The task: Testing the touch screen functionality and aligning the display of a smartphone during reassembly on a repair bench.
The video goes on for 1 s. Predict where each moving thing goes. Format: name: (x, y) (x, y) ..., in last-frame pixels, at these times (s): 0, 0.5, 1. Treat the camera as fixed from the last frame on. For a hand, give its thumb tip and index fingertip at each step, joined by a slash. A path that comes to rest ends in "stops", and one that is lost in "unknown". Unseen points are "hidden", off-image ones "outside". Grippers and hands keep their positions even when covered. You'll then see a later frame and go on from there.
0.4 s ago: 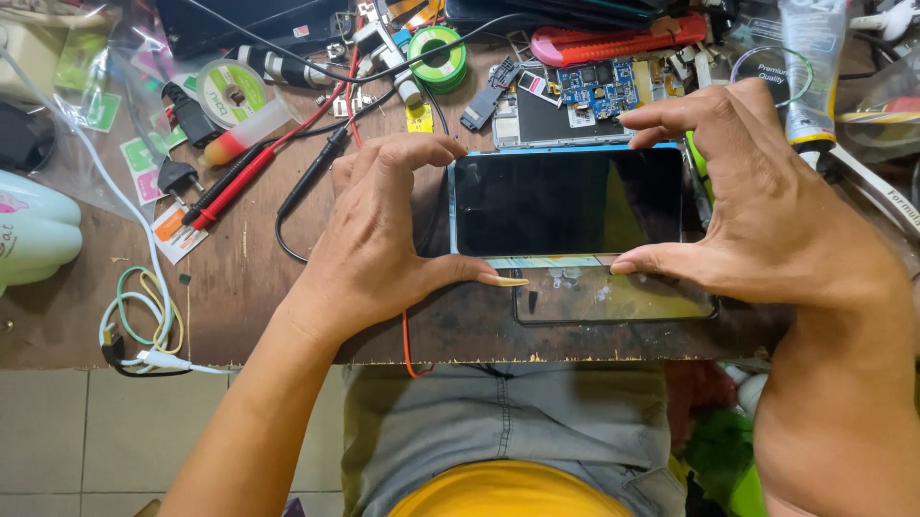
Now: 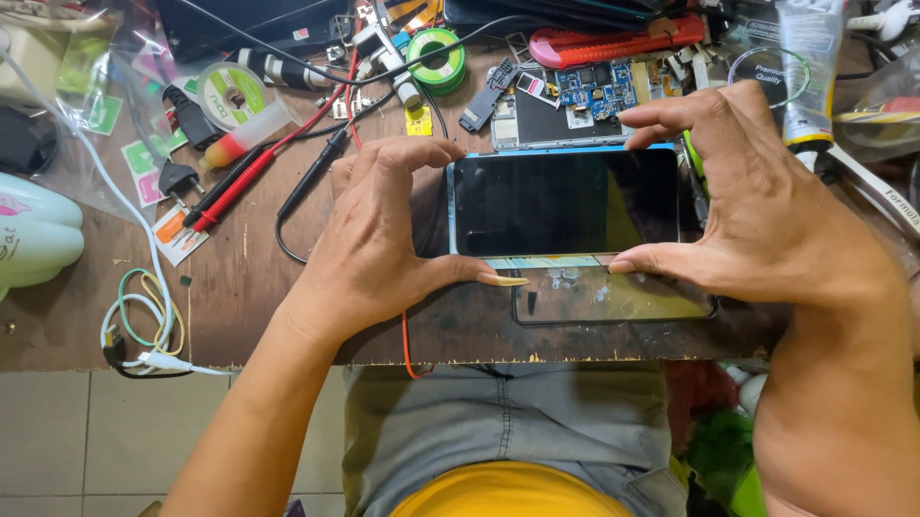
right hand: (618, 269)/(628, 116) (617, 268)/(624, 124) (642, 194)/(676, 151)

